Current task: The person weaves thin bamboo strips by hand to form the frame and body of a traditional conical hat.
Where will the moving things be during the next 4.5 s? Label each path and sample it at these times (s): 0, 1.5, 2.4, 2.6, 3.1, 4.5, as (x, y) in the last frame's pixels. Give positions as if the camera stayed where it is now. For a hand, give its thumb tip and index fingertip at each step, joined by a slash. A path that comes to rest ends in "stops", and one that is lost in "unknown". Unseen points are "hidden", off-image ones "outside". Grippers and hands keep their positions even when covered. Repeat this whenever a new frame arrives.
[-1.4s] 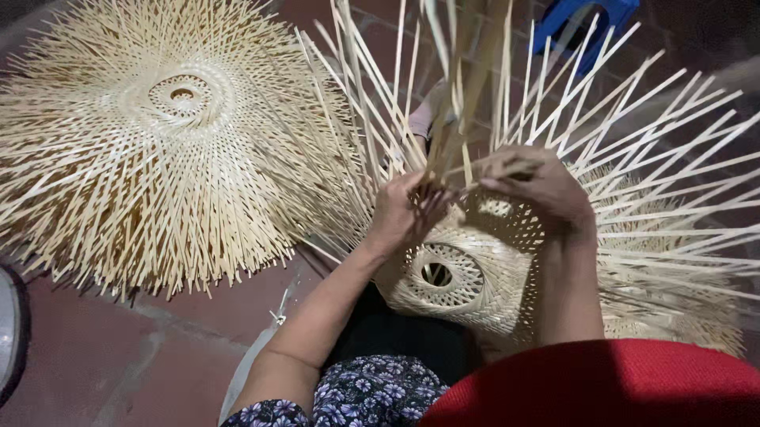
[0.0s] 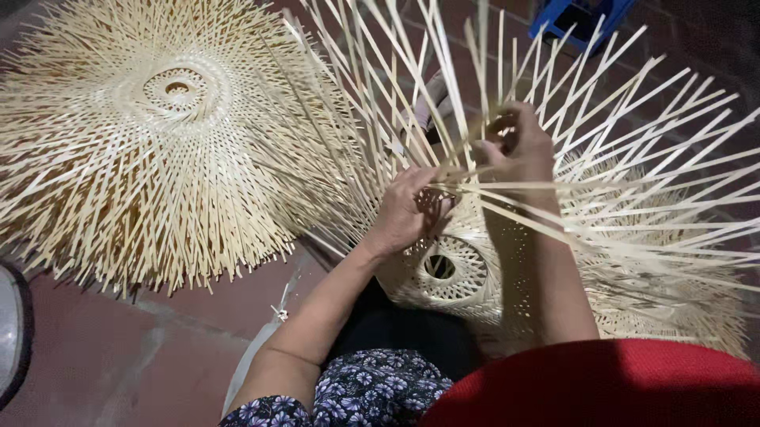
partly woven bamboo hat with long loose strips: (463, 235) (462, 234) (460, 232) (459, 232) (459, 232) (509, 189)
left hand: (457, 202)/(455, 183) (460, 209)/(456, 197) (445, 184)/(439, 183) (445, 190)/(441, 186) (441, 190)/(439, 188) (447, 119)/(438, 118)
right hand: (481, 138)/(487, 121) (430, 168)/(451, 134) (491, 171)/(478, 159) (471, 140)/(470, 122) (460, 139)/(461, 144) (557, 94)/(547, 90)

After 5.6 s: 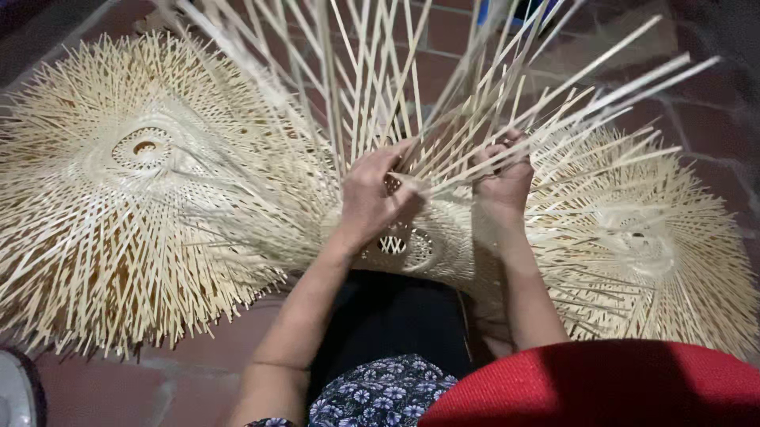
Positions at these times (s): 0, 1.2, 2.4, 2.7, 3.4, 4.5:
left hand: (417, 184)/(404, 164) (428, 184)/(430, 170) (435, 199)/(447, 178) (433, 186)/(433, 174) (437, 183)/(437, 173) (433, 184)/(432, 158)
right hand: (480, 152)/(489, 138) (484, 153)/(483, 150) (468, 155)/(473, 145) (481, 158)/(495, 142) (457, 179)/(461, 159) (468, 175)/(466, 166)

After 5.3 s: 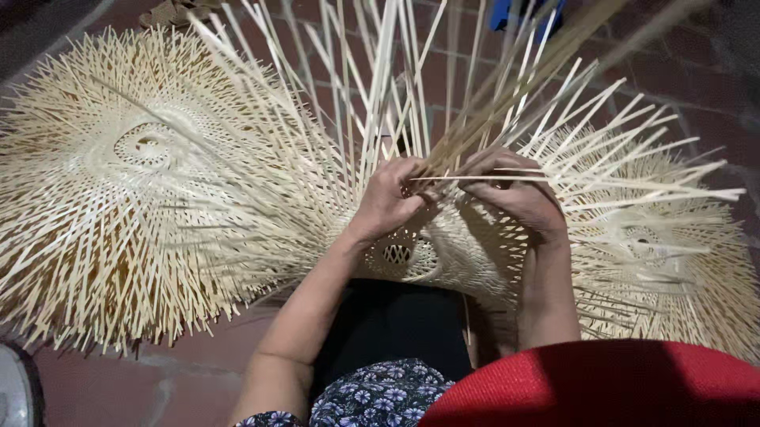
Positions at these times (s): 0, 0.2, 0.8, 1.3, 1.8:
left hand: (434, 194)/(432, 177) (447, 199)/(446, 193) (438, 196)/(439, 182) (437, 188)/(442, 183) (433, 177)/(432, 178)
right hand: (467, 190)/(467, 174) (446, 180)/(448, 162) (482, 162)/(487, 141) (457, 169)/(460, 156) (470, 190)/(467, 180)

